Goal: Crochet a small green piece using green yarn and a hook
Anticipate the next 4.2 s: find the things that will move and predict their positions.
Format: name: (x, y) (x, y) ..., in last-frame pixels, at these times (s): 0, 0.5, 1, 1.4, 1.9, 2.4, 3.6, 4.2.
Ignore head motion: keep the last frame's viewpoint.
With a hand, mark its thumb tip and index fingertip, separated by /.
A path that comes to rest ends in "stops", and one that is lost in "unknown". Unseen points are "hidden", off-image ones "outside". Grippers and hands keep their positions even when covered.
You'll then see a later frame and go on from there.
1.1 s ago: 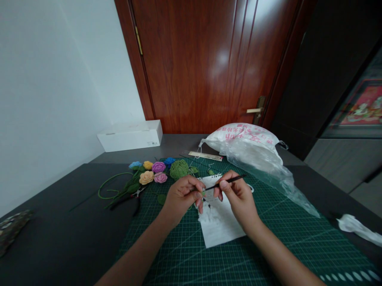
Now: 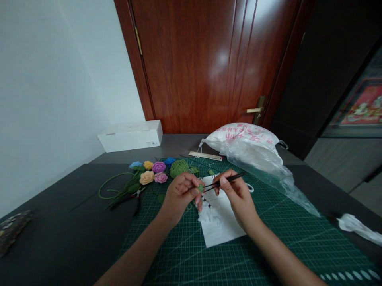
black tweezers: (224, 181) (224, 182) (225, 182) (227, 190) (228, 181) (204, 194) (219, 187) (232, 176)
small green crochet piece: (201, 189) (201, 188) (202, 190) (205, 194) (200, 191) (191, 188) (198, 188) (197, 189)
left hand: (203, 190)/(196, 186) (204, 189)/(197, 183) (206, 192)/(200, 186) (207, 197)/(204, 191) (203, 194)/(203, 193) (193, 180)/(188, 178) (201, 192)/(200, 183) (200, 193)/(200, 191)
right hand: (221, 178)/(219, 184) (218, 181)/(218, 185) (219, 178)/(219, 185) (212, 190)/(212, 196) (224, 177)/(224, 184) (200, 206)/(198, 190) (208, 186)/(210, 192) (228, 172)/(220, 177)

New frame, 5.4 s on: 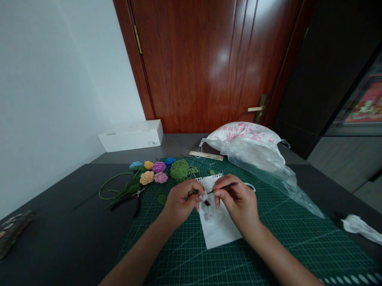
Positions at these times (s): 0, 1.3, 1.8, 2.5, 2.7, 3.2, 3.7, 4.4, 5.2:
black tweezers: (223, 188) (224, 185) (223, 184) (224, 184) (222, 186) (227, 181) (226, 182) (230, 179) (219, 189)
right hand: (214, 187)/(216, 193) (218, 184)/(218, 190) (218, 180)/(220, 186) (220, 179)/(221, 187) (214, 185)/(216, 193) (226, 175)/(226, 180) (222, 178)/(224, 184) (226, 176)/(226, 181) (212, 188)/(213, 195)

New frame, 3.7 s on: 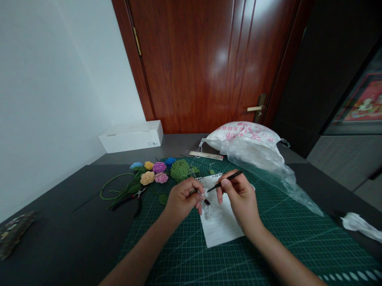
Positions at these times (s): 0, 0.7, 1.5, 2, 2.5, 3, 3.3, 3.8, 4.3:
black tweezers: (225, 181) (229, 178) (219, 188) (223, 181) (222, 185) (228, 181) (225, 183) (220, 184) (223, 182)
right hand: (221, 177)/(223, 183) (226, 175)/(225, 180) (212, 187)/(213, 194) (223, 176)/(224, 182) (215, 183)/(216, 191) (226, 177)/(225, 183) (223, 178)/(223, 186) (215, 183)/(215, 191) (222, 177)/(222, 184)

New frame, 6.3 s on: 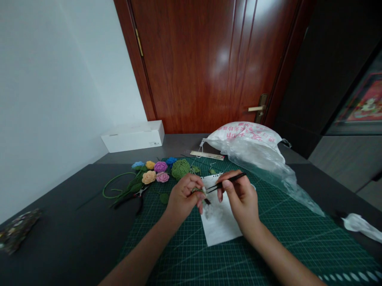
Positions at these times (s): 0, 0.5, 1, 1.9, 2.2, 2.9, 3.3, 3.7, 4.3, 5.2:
black tweezers: (226, 182) (225, 182) (219, 191) (226, 183) (222, 187) (230, 181) (227, 182) (221, 186) (228, 180) (221, 186)
small green crochet piece: (201, 190) (202, 192) (205, 198) (201, 192) (204, 197) (202, 190) (202, 191) (204, 196) (203, 189) (204, 195)
left hand: (205, 195)/(202, 188) (206, 197)/(202, 191) (207, 200)/(203, 196) (208, 194)/(203, 192) (208, 198)/(204, 196) (206, 195)/(202, 189) (206, 196)/(203, 191) (207, 200)/(204, 195) (211, 194)/(203, 188) (206, 199)/(203, 195)
right hand: (223, 179)/(221, 184) (224, 177)/(224, 184) (212, 189)/(213, 197) (225, 178)/(223, 185) (217, 185)/(216, 193) (228, 178)/(226, 183) (224, 181)/(223, 187) (214, 185)/(215, 193) (229, 175)/(228, 182) (213, 184)/(214, 192)

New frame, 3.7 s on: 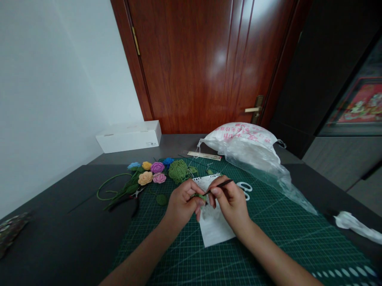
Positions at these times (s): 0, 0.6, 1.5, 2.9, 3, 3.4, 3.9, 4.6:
black tweezers: (218, 187) (226, 180) (218, 186) (218, 184) (218, 184) (218, 184) (234, 177) (224, 178)
small green crochet piece: (202, 197) (201, 189) (202, 195) (199, 191) (201, 192) (203, 196) (198, 192) (198, 192)
wad of white fiber stuffing: (210, 214) (210, 214) (210, 214) (209, 196) (210, 196) (213, 199) (208, 196) (208, 195)
left hand: (204, 201)/(202, 196) (209, 195)/(201, 189) (204, 200)/(201, 196) (206, 196)/(204, 185) (207, 198)/(206, 189) (211, 204)/(212, 196) (206, 198)/(205, 195) (205, 198)/(203, 194)
right hand: (212, 186)/(213, 193) (227, 175)/(226, 182) (211, 185)/(212, 193) (208, 187)/(209, 188) (208, 188)/(209, 189) (207, 188)/(210, 189) (226, 169)/(223, 176) (217, 177)/(221, 178)

